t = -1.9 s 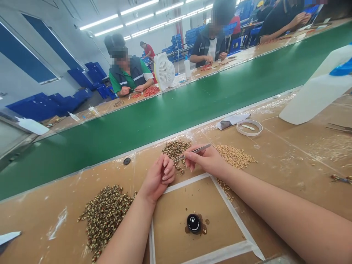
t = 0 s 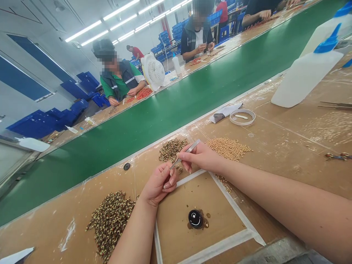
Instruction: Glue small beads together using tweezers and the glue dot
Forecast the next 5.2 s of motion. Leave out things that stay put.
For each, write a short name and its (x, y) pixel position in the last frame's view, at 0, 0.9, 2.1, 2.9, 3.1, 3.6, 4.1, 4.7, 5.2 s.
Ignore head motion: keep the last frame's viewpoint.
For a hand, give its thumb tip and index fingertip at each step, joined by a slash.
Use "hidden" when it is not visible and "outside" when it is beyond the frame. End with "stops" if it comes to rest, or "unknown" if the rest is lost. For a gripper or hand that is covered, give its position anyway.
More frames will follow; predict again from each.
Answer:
metal tweezers: (185, 154) (186, 156) (191, 190) (191, 190) (192, 191) (189, 188) (188, 185) (188, 149) (187, 150)
left hand: (170, 166)/(171, 175) (173, 170)/(172, 180) (162, 156)/(162, 171) (163, 160)/(163, 171) (175, 167)/(171, 173) (134, 201)/(135, 202) (135, 199)/(140, 204) (175, 167)/(172, 166) (173, 168)/(170, 166)
right hand: (174, 158)/(183, 164) (175, 159)/(187, 167) (187, 208)/(195, 205) (188, 209)/(194, 207) (188, 210)/(195, 207) (183, 201)/(190, 199) (182, 199)/(191, 196) (176, 151)/(192, 158) (175, 152)/(191, 161)

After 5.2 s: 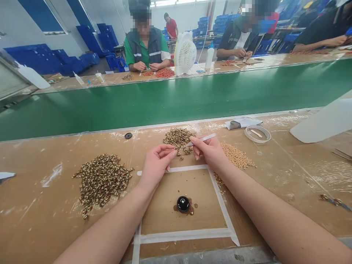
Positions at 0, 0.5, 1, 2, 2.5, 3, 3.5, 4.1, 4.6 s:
left hand: (178, 151)/(174, 149) (178, 151)/(174, 149) (178, 150)/(170, 151) (178, 150)/(165, 154) (177, 151)/(165, 155) (178, 152)/(163, 157) (177, 152)/(164, 159) stops

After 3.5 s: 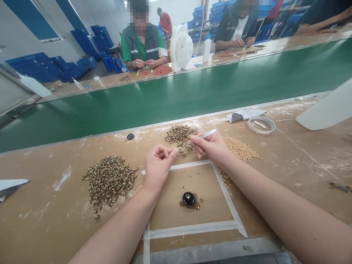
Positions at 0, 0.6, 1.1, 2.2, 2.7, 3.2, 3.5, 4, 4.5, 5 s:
metal tweezers: (200, 138) (201, 138) (200, 138) (221, 123) (218, 125) (213, 125) (214, 126) (199, 120) (198, 119) (200, 136)
left hand: (179, 150)/(166, 157) (180, 149)/(165, 158) (179, 149)/(165, 158) (171, 150)/(170, 148) (181, 152)/(180, 155) (187, 157)/(187, 161) (188, 159)/(188, 163) (189, 160)/(188, 163) (188, 158)/(188, 161) (173, 143)/(180, 149)
right hand: (188, 136)/(198, 149) (188, 136)/(199, 150) (188, 137)/(196, 148) (217, 116)/(219, 128) (213, 118)/(215, 129) (207, 122)/(209, 125) (205, 126)/(207, 126) (192, 121)/(195, 121) (191, 121)/(195, 121) (188, 136)/(186, 133)

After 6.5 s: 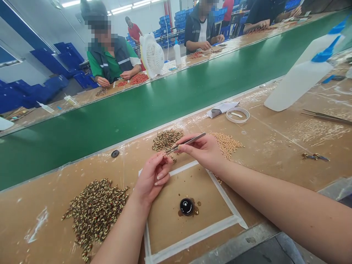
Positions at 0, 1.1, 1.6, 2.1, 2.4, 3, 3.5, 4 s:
metal tweezers: (186, 143) (181, 150) (181, 153) (180, 153) (181, 152) (182, 160) (182, 181) (183, 179)
small dark gold bead: (165, 154) (168, 168) (169, 172) (169, 173) (168, 172) hidden hidden hidden
left hand: (165, 154)/(167, 158) (167, 167)/(168, 178) (169, 170)/(168, 180) (170, 170)/(169, 181) (169, 168)/(169, 177) (126, 185)/(126, 181) (125, 190)/(129, 188) (174, 170)/(175, 171)
right hand: (177, 148)/(177, 145) (178, 148)/(176, 151) (178, 151)/(175, 153) (177, 151)/(175, 154) (178, 150)/(177, 153) (178, 162)/(177, 164) (178, 193)/(179, 189) (181, 192)/(181, 187)

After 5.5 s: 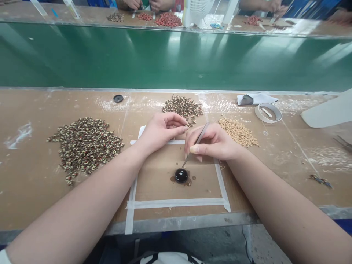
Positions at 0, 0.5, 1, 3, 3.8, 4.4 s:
metal tweezers: (195, 144) (218, 113) (298, 207) (238, 91) (208, 106) (207, 106)
small dark gold bead: (188, 126) (187, 125) (189, 126) hidden (182, 116) (182, 117)
right hand: (188, 151)/(192, 155) (221, 104)/(209, 114) (290, 203)/(278, 198) (243, 76)/(222, 93) (214, 96)/(204, 105) (210, 98)/(201, 107)

